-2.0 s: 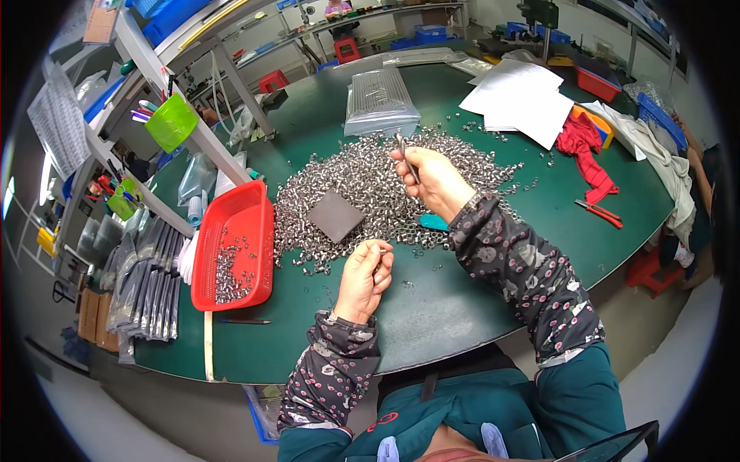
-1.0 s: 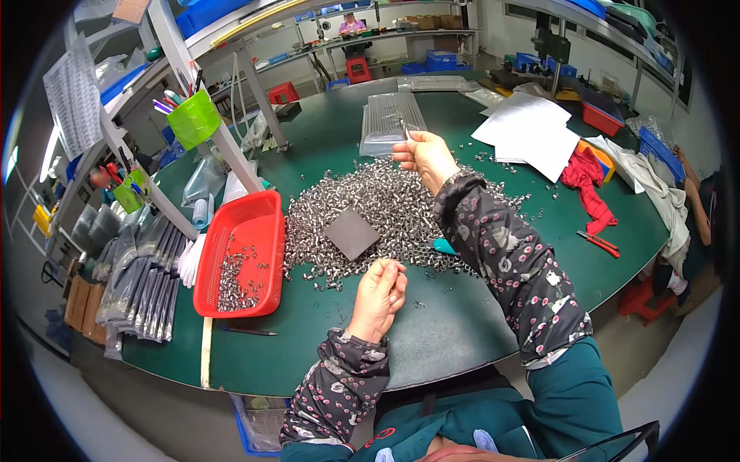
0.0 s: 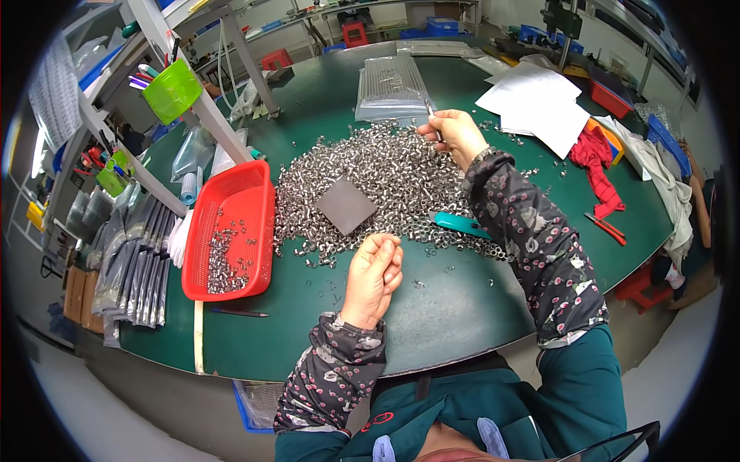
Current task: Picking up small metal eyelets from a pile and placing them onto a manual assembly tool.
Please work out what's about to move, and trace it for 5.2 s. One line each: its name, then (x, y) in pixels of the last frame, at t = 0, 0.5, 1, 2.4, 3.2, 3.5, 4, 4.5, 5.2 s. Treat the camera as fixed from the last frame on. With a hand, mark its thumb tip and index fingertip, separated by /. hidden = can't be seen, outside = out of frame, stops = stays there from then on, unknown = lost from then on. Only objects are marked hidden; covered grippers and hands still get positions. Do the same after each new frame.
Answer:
teal utility knife: (461, 225) (461, 225) (461, 225) (461, 225) (461, 225) (462, 224) (465, 204) (474, 193) (452, 225)
slim metal rod: (434, 121) (469, 124) (457, 88) (451, 118) stops
left hand: (387, 242)/(395, 241) (388, 254)/(394, 251) (389, 263)/(395, 259) (385, 245)/(393, 247) (389, 244)/(398, 242) (379, 241)/(390, 239) (386, 243)/(392, 251) (426, 248)/(421, 239) (412, 247)/(412, 246)
right hand: (431, 119)/(428, 120) (464, 123)/(466, 115) (470, 90)/(472, 78) (435, 228)/(438, 234) (433, 236)/(433, 232) (464, 226)/(471, 209) (469, 218)/(481, 204) (468, 209)/(477, 190) (434, 253)/(438, 228)

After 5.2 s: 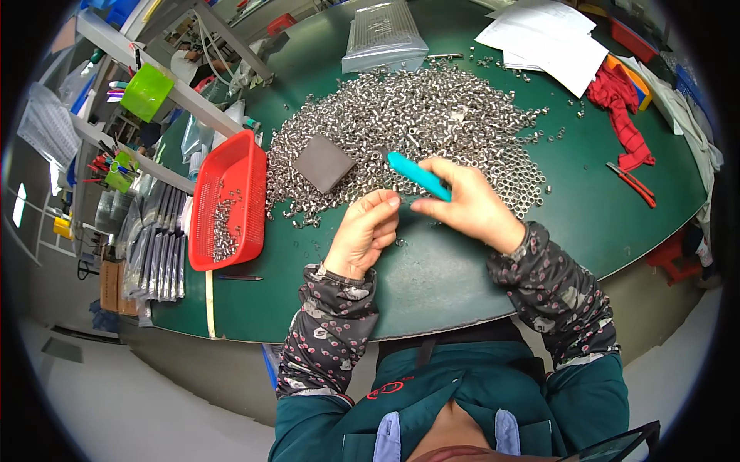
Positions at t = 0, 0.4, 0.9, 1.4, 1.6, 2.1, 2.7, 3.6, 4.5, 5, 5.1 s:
teal utility knife: (420, 176) (396, 185) (398, 184) (383, 196) (383, 198) (382, 200) (385, 197) hidden (381, 195) (383, 199) (384, 200)
small metal eyelet: (401, 202) (408, 208) (400, 203) (362, 186) (363, 187) (367, 190) (367, 192) (367, 190) (366, 193) stops
left hand: (394, 201)/(395, 200) (393, 202)/(405, 202) (388, 200)/(397, 198) (347, 184)/(358, 183) (349, 185)/(359, 182) (356, 185)/(364, 186) (356, 186)/(363, 189) (356, 185)/(364, 192) (355, 183)/(363, 198) stops
right hand: (415, 207)/(420, 179) (412, 216)/(413, 204) (415, 209)/(416, 189) (423, 212)/(420, 191) (421, 216)/(416, 196) (420, 218)/(415, 198) (425, 215)/(421, 191) unknown

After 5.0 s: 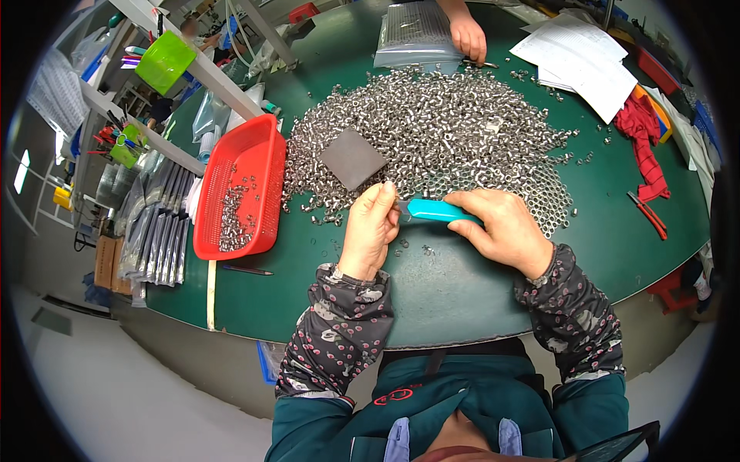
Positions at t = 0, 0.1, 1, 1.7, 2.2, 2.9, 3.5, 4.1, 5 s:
small metal eyelet: (395, 200) (397, 200) (406, 212) (415, 223) (401, 201) stops
left hand: (387, 182)/(393, 202) (388, 184)/(395, 201) (402, 200)/(394, 218) (414, 212)/(406, 229) (393, 191)/(401, 204) (386, 189)/(394, 187) stops
right hand: (456, 226)/(453, 203) (456, 227)/(453, 203) (469, 225)/(457, 197) (480, 211)/(463, 196) (478, 208)/(468, 188) (456, 223)/(451, 201) (455, 223)/(452, 198) (461, 219)/(457, 194) (457, 222)/(453, 200)

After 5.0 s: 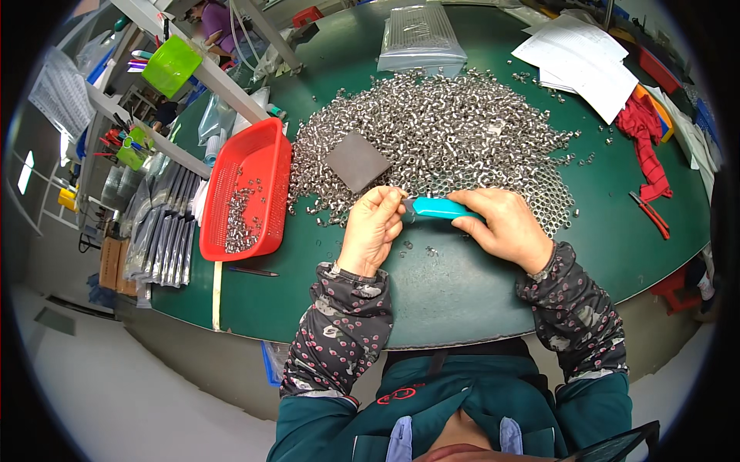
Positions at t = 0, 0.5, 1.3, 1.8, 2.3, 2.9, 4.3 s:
teal utility knife: (444, 209) (443, 208) (442, 206) (455, 194) (454, 218) (456, 206) (464, 188)
small metal eyelet: (404, 199) (402, 197) (402, 197) (397, 200) (427, 228) (403, 195) hidden
left hand: (392, 189)/(400, 193) (393, 191)/(400, 198) (390, 188)/(400, 199) (384, 184)/(397, 202) (424, 208)/(430, 221) (388, 189)/(400, 190) (370, 181)/(409, 184)
right hand: (459, 224)/(456, 201) (462, 222)/(458, 197) (464, 221)/(459, 194) (463, 213)/(467, 188) (446, 234)/(459, 212) (461, 219)/(473, 202) (471, 204)/(484, 184)

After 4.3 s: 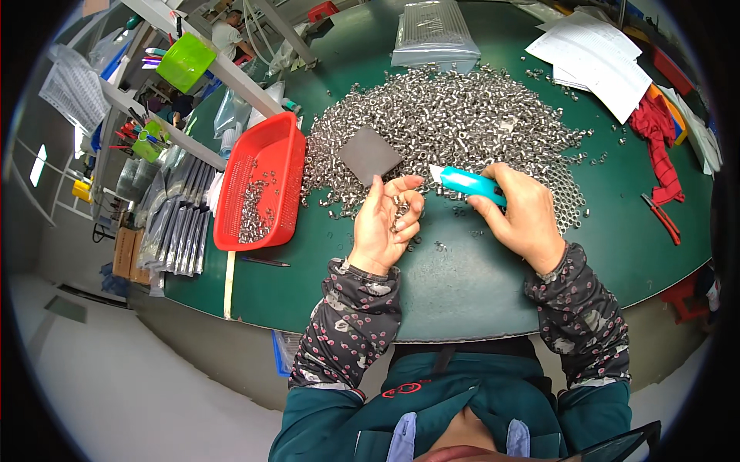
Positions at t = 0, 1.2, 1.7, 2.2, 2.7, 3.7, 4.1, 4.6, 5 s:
teal utility knife: (471, 185) (479, 202) (477, 223) (473, 185) (460, 204) (465, 189) (458, 201) stops
left hand: (379, 176)/(418, 180) (451, 212)/(468, 188) (447, 212)/(454, 215) (408, 186)/(421, 183) (405, 184)/(415, 181) (397, 183)/(405, 172) (399, 183)/(407, 179) (408, 185)/(411, 183) (407, 185)/(410, 185)
right hand: (478, 201)/(491, 181) (456, 235)/(450, 224) (461, 224)/(453, 209) (474, 203)/(484, 182) (468, 217)/(471, 199) (472, 202)/(478, 183) (467, 212)/(470, 200) (468, 216)/(469, 202) (468, 216)/(474, 196)

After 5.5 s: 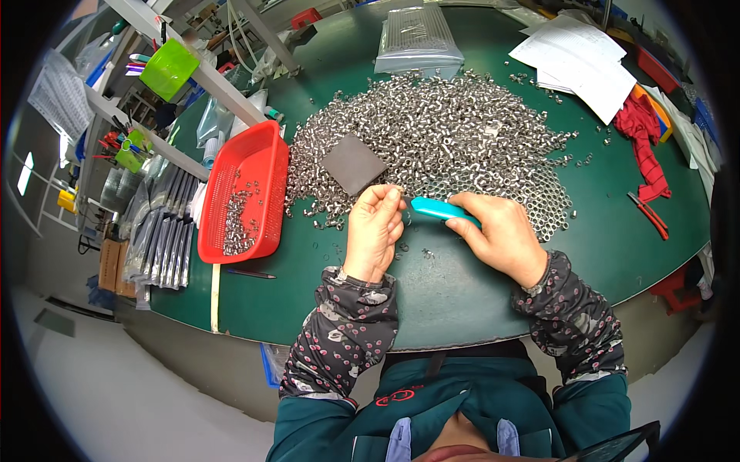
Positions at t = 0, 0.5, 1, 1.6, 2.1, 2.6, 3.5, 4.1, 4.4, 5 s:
teal utility knife: (442, 210) (454, 187) (450, 197) (447, 206) (447, 206) (445, 210) (471, 168) (465, 171) (452, 195) (441, 212)
small metal eyelet: hidden hidden hidden hidden hidden hidden hidden (433, 196) (395, 192) (397, 200)
left hand: (393, 191)/(396, 191) (383, 191)/(392, 194) (385, 191)/(392, 186) (399, 197)/(398, 184) (403, 200)/(402, 188) (400, 198)/(399, 186) (429, 204)/(426, 201) (430, 197)/(427, 196) (387, 193)/(396, 191) (384, 194)/(396, 195)
right hand: (453, 223)/(457, 210) (466, 206)/(474, 182) (459, 211)/(465, 192) (460, 217)/(462, 205) (461, 221)/(465, 205) (457, 222)/(461, 206) (477, 184)/(483, 167) (472, 186)/(478, 169) (462, 207)/(467, 194) (452, 225)/(456, 208)

